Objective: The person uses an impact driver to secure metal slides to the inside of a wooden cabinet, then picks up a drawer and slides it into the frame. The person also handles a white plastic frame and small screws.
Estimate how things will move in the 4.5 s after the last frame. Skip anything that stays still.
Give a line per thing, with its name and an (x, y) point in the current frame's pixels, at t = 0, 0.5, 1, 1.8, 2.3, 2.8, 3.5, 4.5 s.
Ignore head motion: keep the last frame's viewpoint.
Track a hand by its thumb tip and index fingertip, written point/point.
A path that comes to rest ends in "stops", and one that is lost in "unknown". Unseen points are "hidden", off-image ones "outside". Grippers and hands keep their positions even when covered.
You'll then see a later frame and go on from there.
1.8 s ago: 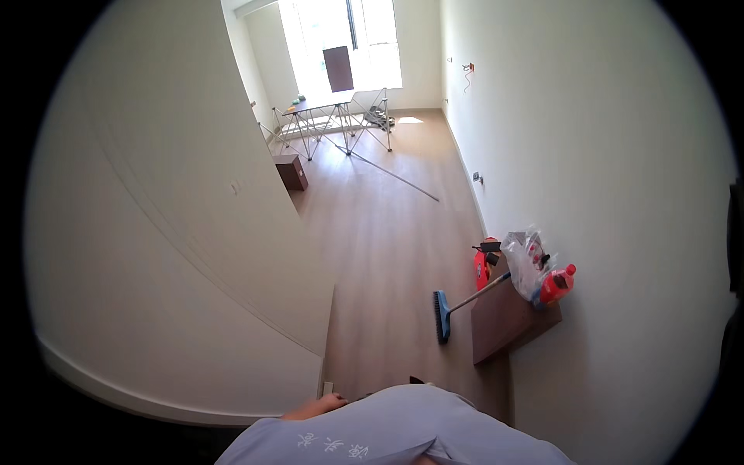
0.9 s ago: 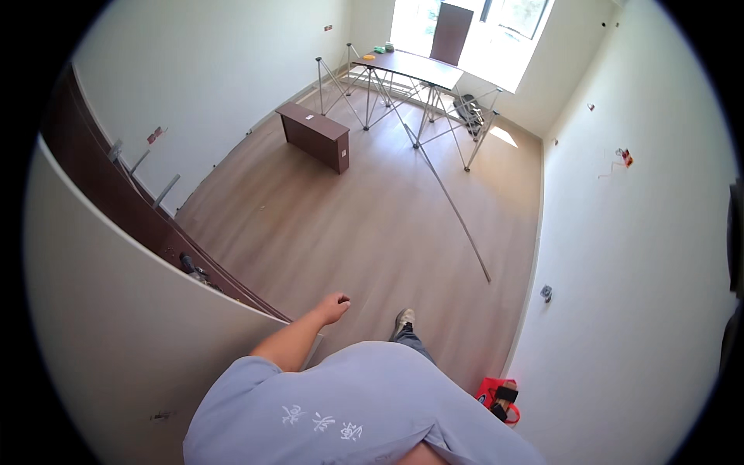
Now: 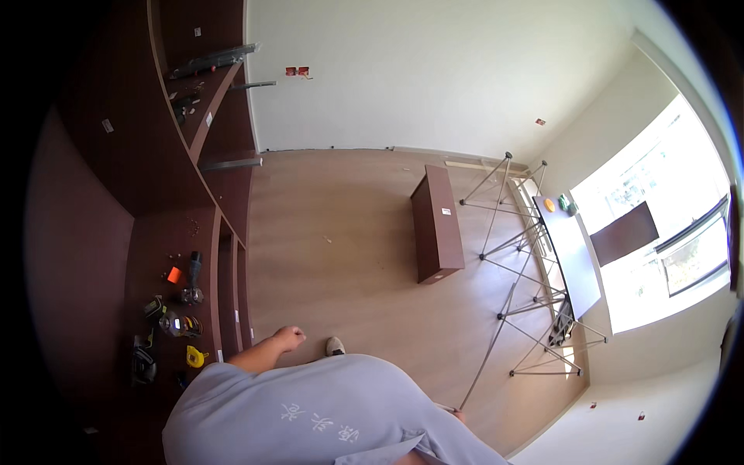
white plastic frame: (416, 399) (348, 240) (305, 120) (236, 136) (197, 149) (205, 141) stops
blue impact driver with red bit: (183, 108) (183, 108) (183, 108) (183, 108) (183, 108) (183, 108) (231, 79) (247, 172)
left hand: (308, 338)/(305, 337) (272, 299)/(272, 299) (296, 223)/(302, 236) (300, 200)/(296, 209) (270, 225)/(266, 230) (267, 231)/(267, 234) (257, 229)/(257, 233) (239, 174)/(240, 175)
right hand: (450, 412)/(450, 413) (440, 273)/(439, 275) (325, 132)/(319, 130) (226, 146)/(219, 145) (205, 163)/(201, 160) (204, 117)/(196, 113) (231, 69)/(222, 63) (246, 164)/(238, 165)

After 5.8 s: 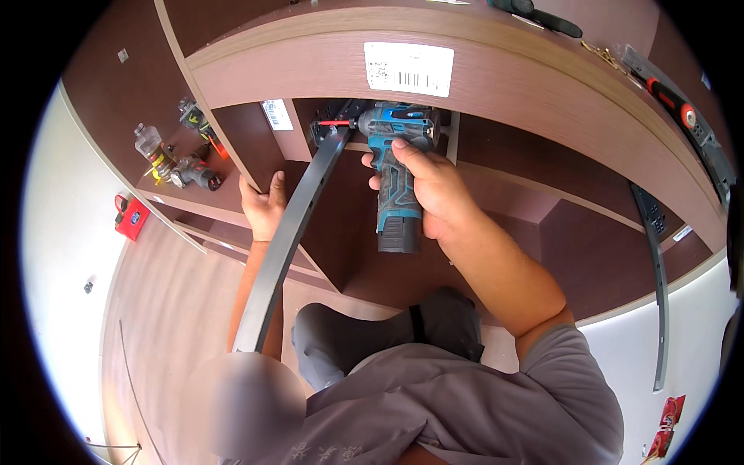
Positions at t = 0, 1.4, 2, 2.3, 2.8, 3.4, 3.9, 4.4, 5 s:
blue impact driver with red bit: (398, 157) (472, 217) (499, 196) (438, 109) (423, 101) (425, 97) (474, 100) (566, 129) (568, 134)
left hand: (279, 171)/(261, 164) (293, 217)/(279, 208) (313, 223)/(315, 219) (263, 203)/(257, 202) (274, 205)/(267, 204) stops
right hand: (396, 140)/(381, 146) (479, 207)/(453, 204) (503, 173)/(471, 180) (448, 52)/(432, 59) (430, 40)/(418, 46) (426, 41)/(414, 48) (471, 36)/(453, 41) (574, 90)/(553, 92) (595, 76)/(588, 81)

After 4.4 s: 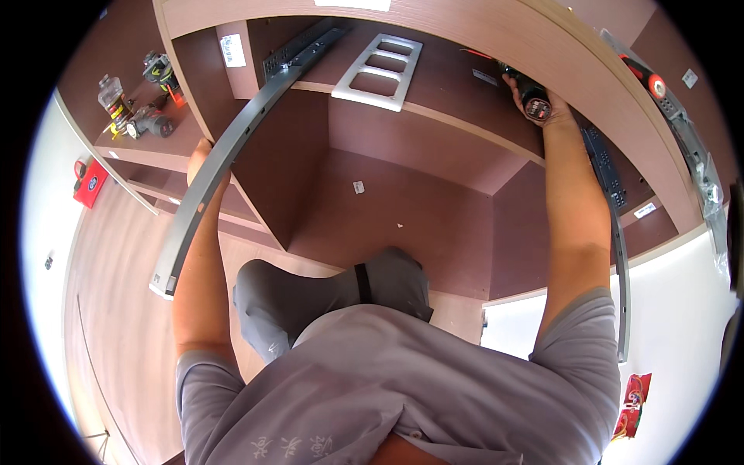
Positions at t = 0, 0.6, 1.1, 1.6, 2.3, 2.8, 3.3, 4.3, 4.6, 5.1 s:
white plastic frame: (381, 67) (381, 67) (381, 67) (381, 67) (382, 70) (366, 69) (338, 66) (322, 62) (330, 59) (323, 61)
blue impact driver with red bit: (525, 92) (527, 99) hidden hidden (544, 129) stops
left hand: (223, 144)/(215, 151) (222, 147)/(214, 153) (222, 146)/(215, 155) (219, 153)/(216, 154) (203, 138)/(260, 141) (241, 124)/(261, 135) (243, 106)/(267, 117) (257, 117)/(256, 93) (251, 127)/(249, 102) (245, 124)/(264, 85)
right hand: (540, 61)/(518, 62) (565, 53)/(558, 58) (490, 28)/(507, 18) (448, 39)/(463, 25) (407, 73)/(411, 54) (390, 79)/(394, 60) (359, 67)/(361, 53) (341, 62)/(343, 46) (341, 61)/(343, 45) (336, 58)/(339, 42)

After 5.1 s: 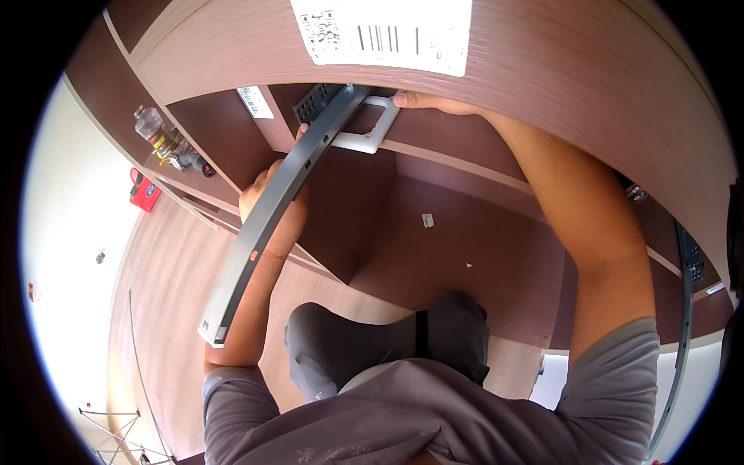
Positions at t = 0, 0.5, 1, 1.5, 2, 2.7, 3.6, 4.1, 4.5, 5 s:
white plastic frame: (370, 116) (374, 115) (383, 103) stops
blue impact driver with red bit: (635, 192) (635, 192) (635, 192) (628, 173) (624, 194) (486, 193) (417, 181) (411, 177) (409, 178) (399, 153)
metal drawer slide: (277, 192) (278, 186) (289, 163) (294, 164) (294, 164) (276, 178) (266, 201) (268, 201) (269, 201) (268, 195)
left hand: (291, 175)/(308, 130) (290, 174)/(306, 133) (299, 171)/(308, 139) (327, 300)/(328, 296) (197, 205)/(201, 203) (269, 144)/(304, 115) (265, 142)/(302, 115) stops
right hand: (393, 94)/(396, 71) (393, 90)/(396, 66) (434, 101)/(439, 74) (635, 128)/(643, 125) (622, 176)/(617, 168) (501, 201)/(470, 176) (421, 168)/(401, 152) (411, 164)/(397, 151) (403, 167)/(390, 161) (383, 163)/(374, 154)

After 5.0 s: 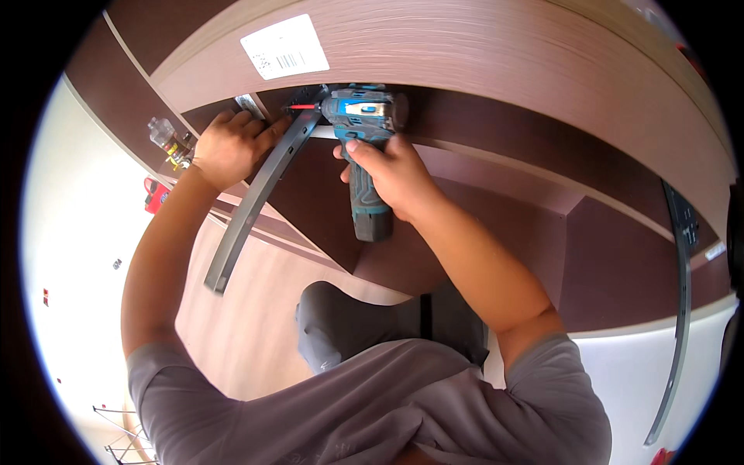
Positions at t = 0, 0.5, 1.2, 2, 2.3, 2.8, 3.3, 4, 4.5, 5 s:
blue impact driver with red bit: (365, 139) (456, 289) (445, 307) (480, 175) (402, 84) (413, 74) (411, 72) (407, 74) (401, 73) (550, 119)
metal drawer slide: (263, 183) (270, 172) (270, 172) (270, 172) (270, 172) (280, 160) (281, 158) (282, 155) (277, 161) (277, 161)
left hand: (264, 144)/(284, 117) (299, 295)/(301, 292) (360, 291)/(363, 289) (326, 238)/(318, 222) (251, 254)/(223, 216) (239, 261)/(225, 221) (244, 259)/(228, 219) (247, 252)/(232, 213) (270, 236)/(254, 210) (364, 191)/(353, 152)
right hand: (349, 148)/(345, 142) (455, 307)/(437, 282) (445, 328)/(433, 299) (483, 170)/(457, 159) (438, 27)/(421, 31) (419, 22)/(405, 28) (415, 21)/(402, 29) (415, 22)/(404, 29) (414, 24)/(403, 30) (545, 91)/(530, 94)

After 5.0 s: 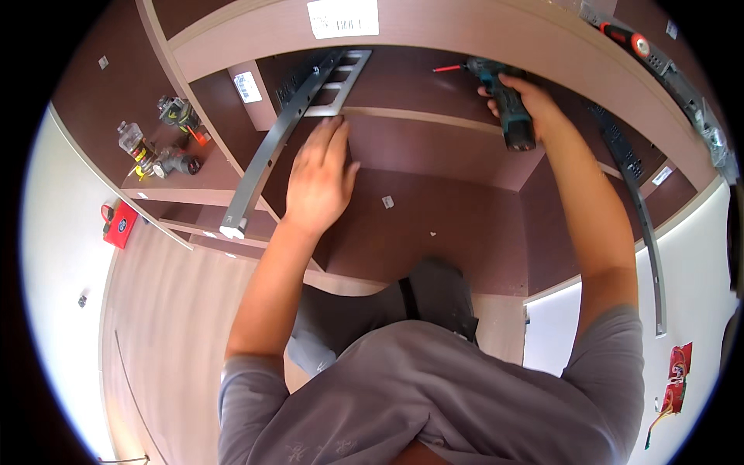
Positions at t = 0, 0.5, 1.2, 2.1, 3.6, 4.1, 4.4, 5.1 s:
white plastic frame: (338, 84) (347, 76) (482, 93) (518, 110) (667, 160) stops
blue impact driver with red bit: (503, 95) (508, 109) (535, 129) (534, 142) (585, 174) (597, 173) (593, 166) (594, 175)
left hand: (351, 165)/(344, 126) (336, 112)/(335, 104) (488, 152)/(491, 117) (513, 125)/(507, 115) (589, 163)/(593, 172) (607, 163)/(605, 170) (602, 160)/(603, 166) (602, 167)/(603, 174)
right hand: (498, 74)/(484, 78) (506, 77)/(489, 78) (545, 95)/(536, 90) (545, 108)/(540, 106) (510, 354)/(515, 339) (503, 365)/(503, 357) stops

